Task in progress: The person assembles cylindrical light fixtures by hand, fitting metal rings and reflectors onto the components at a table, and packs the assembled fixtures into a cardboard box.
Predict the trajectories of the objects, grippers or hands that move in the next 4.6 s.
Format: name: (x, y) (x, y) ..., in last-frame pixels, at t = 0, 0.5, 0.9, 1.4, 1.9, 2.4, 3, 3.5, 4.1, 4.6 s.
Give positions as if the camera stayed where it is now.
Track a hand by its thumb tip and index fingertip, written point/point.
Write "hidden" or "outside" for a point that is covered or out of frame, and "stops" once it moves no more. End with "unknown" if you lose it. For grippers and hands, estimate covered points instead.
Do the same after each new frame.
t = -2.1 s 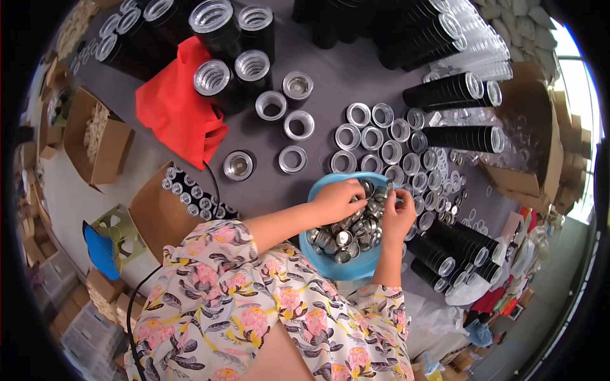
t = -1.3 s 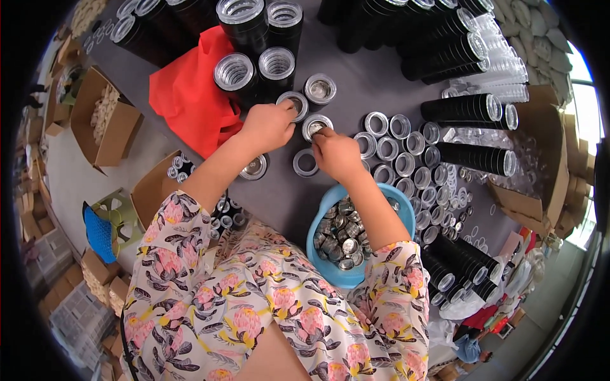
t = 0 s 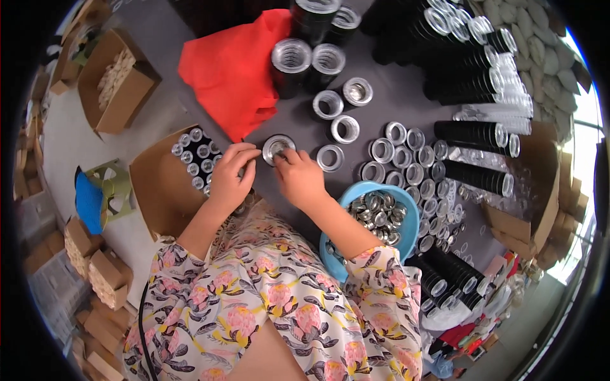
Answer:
black ring with clear rim: (279, 150) (252, 154) (252, 154) (252, 154) (252, 154) (252, 154) (252, 154) hidden hidden hidden
black ring with clear rim: (328, 104) (328, 104) (328, 104) (328, 104) (328, 104) (328, 104) (284, 122) hidden hidden hidden
black ring with clear rim: (345, 129) (345, 129) (345, 129) (345, 129) (345, 129) (345, 129) (345, 137) (277, 152) stops
small metal reflector cup: (279, 150) (251, 153) (251, 153) (251, 153) (251, 153) (251, 153) (251, 153) hidden hidden hidden
small metal reflector cup: hidden hidden hidden (310, 126) (304, 100) (301, 101) (281, 116) hidden hidden hidden
small metal reflector cup: hidden hidden hidden (389, 176) (332, 125) (330, 124) (348, 137) (278, 153) stops
left hand: (252, 162)/(256, 155) (344, 207)/(347, 199) (355, 216)/(355, 211) (304, 125)/(308, 123) (300, 111)/(301, 109) (290, 119)/(298, 111) (273, 133)/(278, 122) (247, 166)/(253, 156) (290, 198)/(302, 182) (343, 209)/(346, 203)
right hand: (279, 171)/(278, 158) (361, 205)/(367, 196) (365, 201)/(368, 200) (383, 173)/(382, 170) (325, 130)/(326, 128) (320, 141)/(320, 137) (340, 147)/(338, 141) (289, 166)/(282, 156) (370, 216)/(373, 210) (362, 209)/(363, 206)

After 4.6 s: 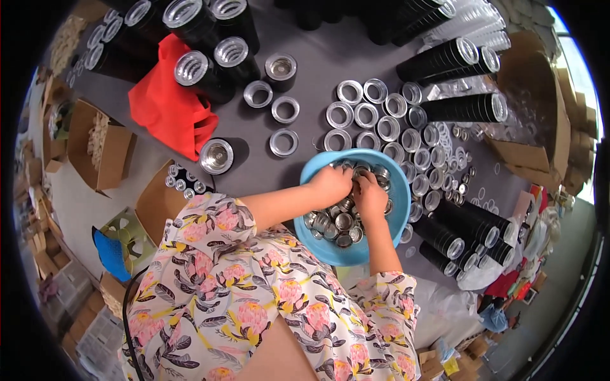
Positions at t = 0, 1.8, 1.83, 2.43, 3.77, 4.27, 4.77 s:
black ring with clear rim: (258, 94) (265, 98) (260, 101) (271, 105) (271, 105) (278, 103) (290, 162)
black ring with clear rim: (285, 110) (301, 117) (299, 118) (236, 155) (228, 145) stops
small metal reflector cup: hidden (304, 116) (302, 117) (237, 154) (229, 146) stops
left hand: (337, 187)/(339, 181) (252, 113)/(255, 105) (249, 114)/(252, 107) (246, 176)/(253, 161) (293, 129)/(282, 111) (285, 123)/(287, 113) (277, 172)/(278, 163)
right hand: (357, 183)/(358, 180) (307, 129)/(307, 123) (310, 132)/(308, 127) (298, 170)/(281, 160) (352, 188)/(351, 182) (350, 186)/(349, 181) (347, 183)/(346, 176)

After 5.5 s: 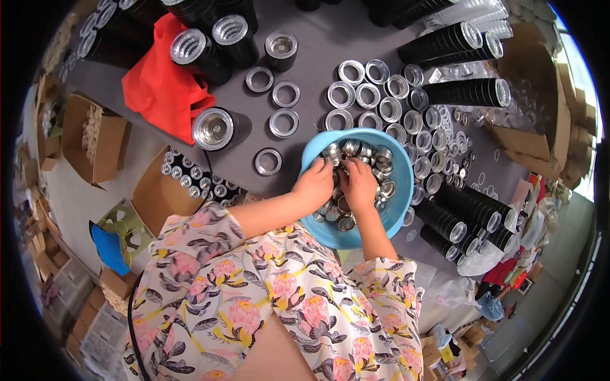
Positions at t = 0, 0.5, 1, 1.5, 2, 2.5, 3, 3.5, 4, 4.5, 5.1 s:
small metal reflector cup: hidden hidden hidden hidden (341, 178) (279, 93) (280, 97) (283, 96) stops
small metal reflector cup: hidden hidden hidden hidden hidden hidden hidden hidden (333, 126) (327, 84) (325, 82)
left hand: (321, 185)/(325, 176) (265, 180)/(267, 173) (269, 186)/(271, 170) (304, 125)/(302, 106) (333, 182)/(342, 172) (282, 106)/(281, 101) (285, 112)/(281, 102) (290, 114)/(285, 108) (301, 122)/(294, 101) (296, 153)/(295, 143) (291, 169)/(292, 160)
right hand: (344, 174)/(346, 160) (340, 169)/(341, 160) (348, 174)/(349, 169) (328, 187)/(330, 184) (345, 186)/(349, 180) (368, 169)/(368, 160) (373, 181)/(376, 176) (355, 184)/(366, 166) (346, 148)/(340, 144) (325, 87)/(326, 76) (322, 95)/(324, 91)

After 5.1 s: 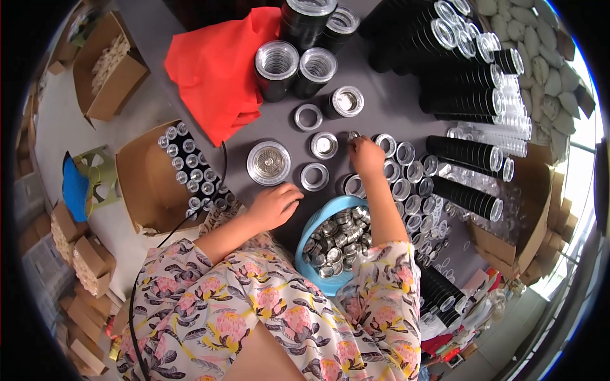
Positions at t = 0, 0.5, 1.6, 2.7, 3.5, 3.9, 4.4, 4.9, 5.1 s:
stack of black fixtures with clear rims: (269, 163) (269, 163) (278, 156) (296, 181) (237, 262) (202, 254) (181, 211) (200, 199) (203, 198)
black ring with clear rim: (308, 117) (311, 118) (271, 165) hidden hidden hidden hidden hidden hidden
small metal reflector cup: (354, 138) (312, 119) (295, 156) hidden hidden hidden hidden hidden hidden
left hand: (296, 206)/(300, 198) (289, 211)/(292, 205) (241, 155)/(246, 132) (311, 226)/(304, 176) (249, 295)/(241, 262) (203, 281)/(195, 253) (176, 226)/(181, 206) (192, 208)/(202, 197) (198, 206)/(207, 195)
right hand: (346, 148)/(349, 145) (314, 131)/(310, 126) (308, 183)/(295, 168) (309, 147)/(281, 159) (260, 221)/(245, 233) (208, 236)/(197, 245) (198, 197)/(185, 198) (205, 198)/(197, 193) (206, 198)/(198, 193)

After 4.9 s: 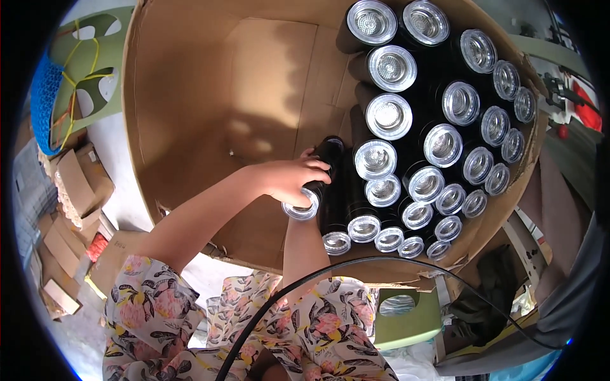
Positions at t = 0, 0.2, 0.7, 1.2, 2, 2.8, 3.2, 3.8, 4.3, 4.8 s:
stack of black fixtures with clear rims: (315, 178) (321, 176) (333, 172) (335, 168) (318, 177) (327, 173) (330, 172) (328, 175) (334, 174) (350, 172)
left hand: (299, 202)/(327, 182) (311, 198)/(336, 178) (335, 185)/(339, 154) (316, 156)/(312, 147) (329, 179)/(325, 178) (330, 181)/(321, 168) (328, 180)/(319, 163) (324, 173)/(318, 168) (327, 168)/(328, 168) (317, 180)/(317, 184)
right hand: (316, 168)/(302, 151) (315, 165)/(302, 150) (317, 180)/(304, 167) (299, 207)/(288, 203) (348, 303)/(344, 291) (367, 238)/(372, 211) (369, 231)/(366, 203) (367, 233)/(357, 203) (369, 232)/(362, 203) (389, 296)/(388, 276)

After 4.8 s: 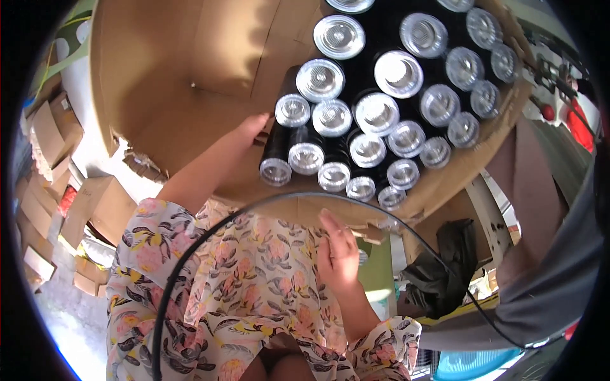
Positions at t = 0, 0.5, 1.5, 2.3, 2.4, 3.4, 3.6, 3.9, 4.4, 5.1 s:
black ring with clear rim: hidden hidden outside outside outside outside outside (500, 358) hidden hidden
small metal reflector cup: hidden hidden hidden (458, 327) (456, 327) outside (500, 367) (514, 354) (518, 366) (560, 270)
left hand: (270, 113)/(272, 119) (214, 194)/(228, 185) (372, 331)/(372, 321) (467, 369)/(477, 367) (474, 366)/(484, 364) outside (481, 373)/(491, 371) (494, 361)/(503, 360) (495, 372)/(504, 376) (528, 291)/(536, 276)
right hand: (326, 240)/(324, 216) (339, 320)/(339, 305) (385, 321)/(396, 312) (446, 329)/(465, 330) (445, 329)/(463, 330) outside outside (480, 315)/(487, 308) (531, 276)/(532, 258) (520, 335)/(525, 323)

